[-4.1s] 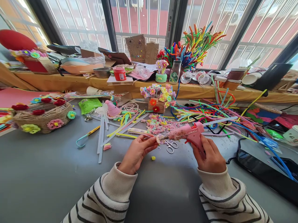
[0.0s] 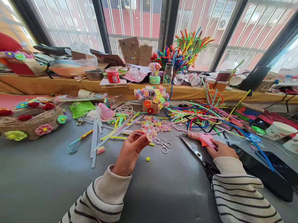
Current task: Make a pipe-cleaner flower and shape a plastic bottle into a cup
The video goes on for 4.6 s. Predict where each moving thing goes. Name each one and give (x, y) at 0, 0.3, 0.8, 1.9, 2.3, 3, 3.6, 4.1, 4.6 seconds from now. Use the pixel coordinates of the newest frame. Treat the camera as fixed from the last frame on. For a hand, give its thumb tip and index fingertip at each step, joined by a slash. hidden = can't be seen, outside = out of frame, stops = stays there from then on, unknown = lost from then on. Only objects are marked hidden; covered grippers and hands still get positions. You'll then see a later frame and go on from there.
pale pink pipe-cleaner flower: (151, 134) (151, 135) (143, 130) (154, 139) (158, 144) stops
small yellow flower center: (148, 159) (148, 159) (148, 159) (162, 144) (160, 146) stops
left hand: (146, 136)/(143, 134) (145, 136)/(143, 133) (138, 133)/(136, 130) (149, 138)/(147, 136) (154, 142)/(151, 139) stops
right hand: (208, 145)/(210, 141) (185, 143)/(184, 133) (165, 156)/(162, 156) (167, 147)/(165, 147) (165, 148)/(163, 150) (163, 148)/(163, 152) (165, 148)/(163, 146) stops

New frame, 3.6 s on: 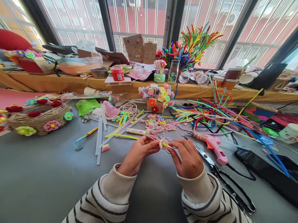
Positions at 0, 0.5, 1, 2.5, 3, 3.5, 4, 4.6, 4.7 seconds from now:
left hand: (159, 141)/(156, 140) (159, 142)/(157, 140) (160, 141)/(156, 139) (160, 142)/(156, 141) (161, 143)/(158, 142) (161, 144)/(158, 142) (162, 145)/(161, 144) stops

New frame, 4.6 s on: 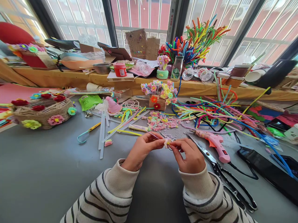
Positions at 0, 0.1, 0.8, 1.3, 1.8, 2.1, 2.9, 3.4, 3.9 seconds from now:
pale pink pipe-cleaner flower: (167, 143) (167, 143) (161, 138) (123, 123) (123, 123) (124, 123) (121, 120) stops
small yellow flower center: (168, 143) (168, 143) (162, 139) (124, 123) (124, 123) (125, 123) hidden hidden hidden
cream-colored lighter: (138, 128) (138, 128) (138, 128) (138, 128) (135, 123) (146, 137) (136, 136) (140, 130) (139, 135)
left hand: (164, 141)/(163, 140) (165, 141)/(163, 140) (158, 135)/(156, 134) (119, 123)/(116, 123) (118, 124)/(118, 123) (119, 123)/(117, 122) (117, 122)/(114, 119) (118, 122)/(115, 119) (118, 122)/(117, 119)
right hand: (173, 146)/(171, 146) (173, 146)/(171, 146) (173, 146)/(173, 140) (148, 135)/(147, 135) (140, 126)/(138, 125) (144, 135)/(147, 134) (144, 123)/(130, 134) (133, 134)/(136, 131) (143, 121)/(135, 138)

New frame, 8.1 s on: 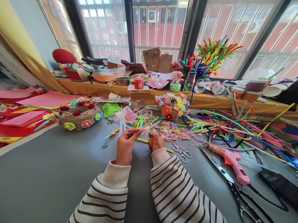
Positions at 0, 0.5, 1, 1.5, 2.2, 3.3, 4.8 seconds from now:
pale pink pipe-cleaner flower: (147, 130) (146, 130) (144, 130) (142, 128) (143, 130) (165, 125) (172, 139)
cream-colored lighter: (150, 139) (153, 140) (155, 140) (157, 141) (150, 145) (151, 143) (151, 143)
small silver scissors: (183, 153) (183, 153) (183, 153) (183, 153) (183, 153) (189, 153) (177, 153)
left hand: (142, 132)/(139, 130) (142, 132)/(139, 130) (141, 131)/(138, 129) (138, 130)/(136, 128) (138, 129)/(139, 126) (163, 131)/(162, 132) (175, 142)/(174, 147)

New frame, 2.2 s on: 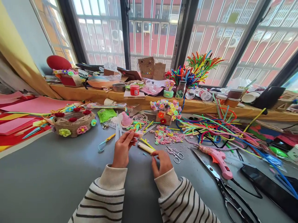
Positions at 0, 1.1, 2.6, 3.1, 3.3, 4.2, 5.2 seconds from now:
pale pink pipe-cleaner flower: (139, 134) (159, 130) (166, 142) (167, 141) (169, 137) stops
small silver scissors: (176, 154) (182, 155) (170, 154) stops
left hand: (134, 134)/(135, 131) (158, 135)/(157, 136) (168, 144)/(168, 149) (168, 143)/(167, 149) stops
right hand: (155, 159)/(152, 155) (183, 161)/(184, 162) (167, 160)/(174, 166) (167, 161)/(175, 167) (170, 161)/(175, 166) (170, 160)/(175, 166) (167, 160)/(174, 167)

